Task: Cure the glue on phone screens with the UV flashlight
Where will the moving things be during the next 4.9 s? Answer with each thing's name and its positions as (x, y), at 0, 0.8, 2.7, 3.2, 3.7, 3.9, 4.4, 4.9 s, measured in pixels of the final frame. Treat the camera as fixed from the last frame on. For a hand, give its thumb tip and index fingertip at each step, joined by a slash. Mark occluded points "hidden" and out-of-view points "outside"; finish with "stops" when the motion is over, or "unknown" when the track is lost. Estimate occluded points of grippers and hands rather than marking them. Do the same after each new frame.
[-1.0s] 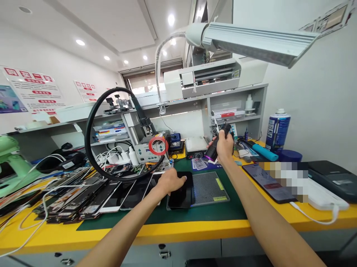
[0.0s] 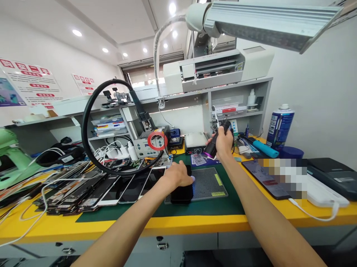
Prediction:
left hand: (194, 178)/(182, 168) (195, 179)/(182, 167) (111, 178)/(108, 183) unknown

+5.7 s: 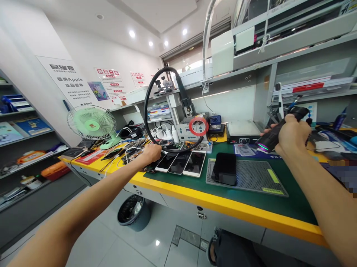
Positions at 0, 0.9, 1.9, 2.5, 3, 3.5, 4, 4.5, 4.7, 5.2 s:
black phone screen: hidden (138, 156) (236, 143) (238, 139) (237, 141) (239, 141) (239, 142) (239, 141) (244, 138) (236, 140)

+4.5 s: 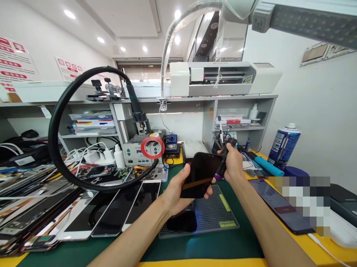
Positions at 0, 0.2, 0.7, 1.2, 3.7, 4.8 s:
black UV flashlight: (225, 159) (225, 157) (224, 158) (235, 151) (219, 205) (226, 170)
black phone screen: (200, 176) (204, 170) (195, 170) (203, 185) (199, 181) (183, 165)
left hand: (189, 162)/(212, 170) (210, 179)/(202, 166) (189, 158)/(204, 169) (199, 168)/(219, 182) (189, 162)/(208, 168) (172, 153)/(193, 162)
right hand: (228, 144)/(225, 148) (228, 144)/(225, 148) (230, 143)/(227, 147) (248, 134)/(240, 141) (218, 219)/(223, 219) (207, 160)/(216, 152)

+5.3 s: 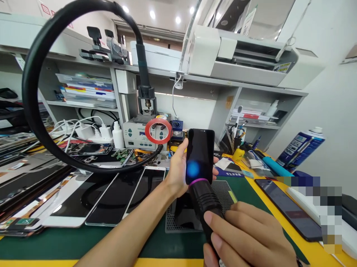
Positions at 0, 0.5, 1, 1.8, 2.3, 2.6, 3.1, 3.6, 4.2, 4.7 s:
black UV flashlight: (215, 226) (201, 223) (199, 223) (222, 218) (241, 214) (241, 212) (252, 223) (275, 216) (269, 159) (275, 160)
black phone screen: (200, 156) (199, 159) (195, 158) (206, 160) (210, 165) (210, 165) (208, 165) (210, 173) (213, 182) (215, 185)
left hand: (187, 140)/(217, 159) (187, 143)/(213, 157) (183, 143)/(205, 149) (195, 145)/(225, 167) (203, 147)/(230, 172) (204, 149)/(229, 171) (199, 147)/(215, 153) unknown
right hand: (213, 230)/(212, 241) (190, 228)/(189, 231) (189, 220)/(188, 226) unknown

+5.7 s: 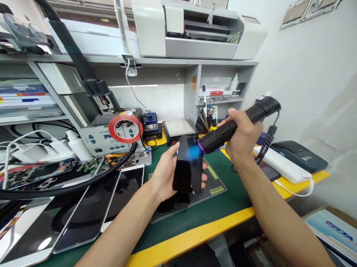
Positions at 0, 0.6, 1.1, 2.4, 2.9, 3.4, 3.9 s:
black phone screen: (188, 164) (191, 168) (193, 169) (180, 142) (185, 142) (188, 143) (192, 144)
left hand: (183, 144)/(206, 158) (189, 147)/(209, 163) (190, 146)/(209, 165) (187, 142)/(175, 134) (190, 152)/(176, 134) (195, 156)/(174, 131) (201, 160)/(178, 145)
right hand: (230, 109)/(231, 120) (234, 106)/(234, 116) (236, 105)/(235, 116) (238, 107)/(238, 115) (236, 109)/(237, 115) stops

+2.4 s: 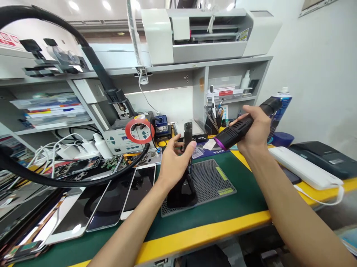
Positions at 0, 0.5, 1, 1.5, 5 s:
black phone screen: (188, 142) (192, 142) (194, 143) (198, 145) (163, 135)
left hand: (194, 143)/(183, 135) (197, 152)/(183, 135) (201, 156)/(180, 133) (207, 160)/(185, 145) (152, 132)/(174, 130)

